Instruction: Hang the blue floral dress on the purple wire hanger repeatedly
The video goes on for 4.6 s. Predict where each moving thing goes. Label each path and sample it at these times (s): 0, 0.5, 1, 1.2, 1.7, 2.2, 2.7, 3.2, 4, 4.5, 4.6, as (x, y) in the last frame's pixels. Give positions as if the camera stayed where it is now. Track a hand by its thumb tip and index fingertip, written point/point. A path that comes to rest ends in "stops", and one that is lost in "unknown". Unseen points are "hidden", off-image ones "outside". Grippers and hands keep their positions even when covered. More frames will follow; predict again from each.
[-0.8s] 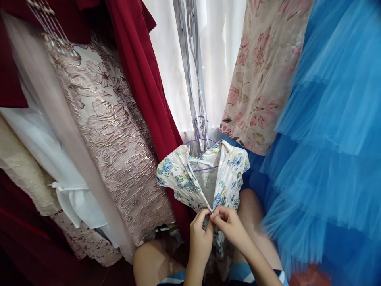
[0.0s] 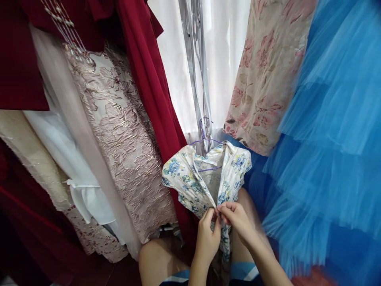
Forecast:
left hand: (219, 216)/(222, 220) (219, 217)/(222, 220) (219, 219)/(222, 221) (221, 221)/(223, 223) (211, 205)/(214, 208) (205, 156)/(206, 159) (206, 156)/(208, 156) (200, 150)/(200, 153) (167, 163)/(161, 161) unknown
right hand: (216, 205)/(221, 216) (213, 178)/(211, 186) (207, 158)/(206, 164) (207, 153)/(205, 158) (205, 157)/(205, 161) (209, 157)/(213, 163) (210, 159)/(210, 164) (206, 165)/(208, 169) (208, 205)/(211, 208) (209, 212)/(211, 217) (209, 214)/(211, 218)

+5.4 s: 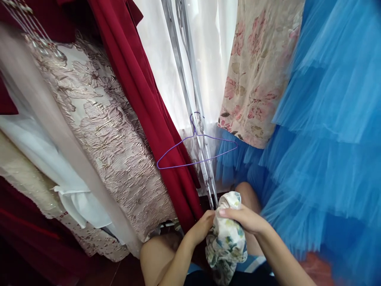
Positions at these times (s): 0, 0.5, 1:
blue floral dress: (227, 236) (213, 208) (195, 195)
left hand: (216, 210)/(225, 215) (181, 216)/(176, 221) (153, 171)/(157, 172)
right hand: (218, 212)/(220, 215) (226, 164)/(230, 169) (214, 162)/(210, 163)

